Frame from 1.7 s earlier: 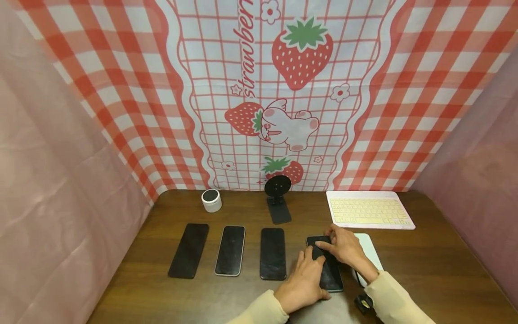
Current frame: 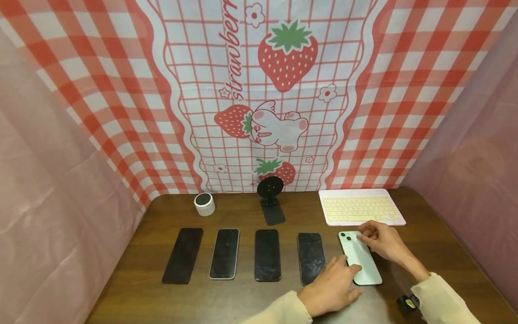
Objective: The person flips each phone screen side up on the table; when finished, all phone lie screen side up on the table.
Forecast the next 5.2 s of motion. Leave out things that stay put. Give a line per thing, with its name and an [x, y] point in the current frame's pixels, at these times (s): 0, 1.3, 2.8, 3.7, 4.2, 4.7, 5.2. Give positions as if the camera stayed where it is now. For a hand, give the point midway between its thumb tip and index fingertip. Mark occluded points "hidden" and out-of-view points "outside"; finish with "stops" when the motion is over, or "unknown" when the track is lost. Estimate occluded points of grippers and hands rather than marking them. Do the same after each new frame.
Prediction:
mint green phone: [360, 257] [359, 255] [358, 255] [356, 252] [354, 250] [350, 254] [352, 255]
left hand: [363, 281] [370, 269] [371, 265] [368, 256] [361, 251] [349, 252] [343, 255]

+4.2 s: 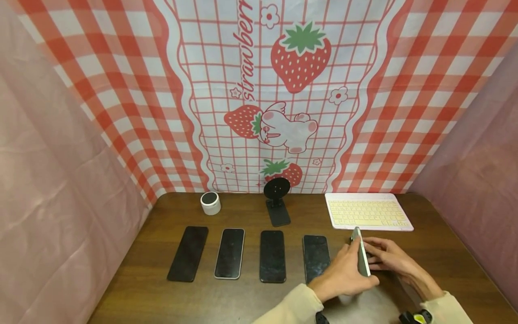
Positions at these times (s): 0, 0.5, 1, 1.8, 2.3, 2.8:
left hand: [368, 255] [356, 256] [349, 258] [353, 262] [354, 264] [357, 267]
right hand: [361, 242] [359, 243] [360, 245] [366, 250] stops

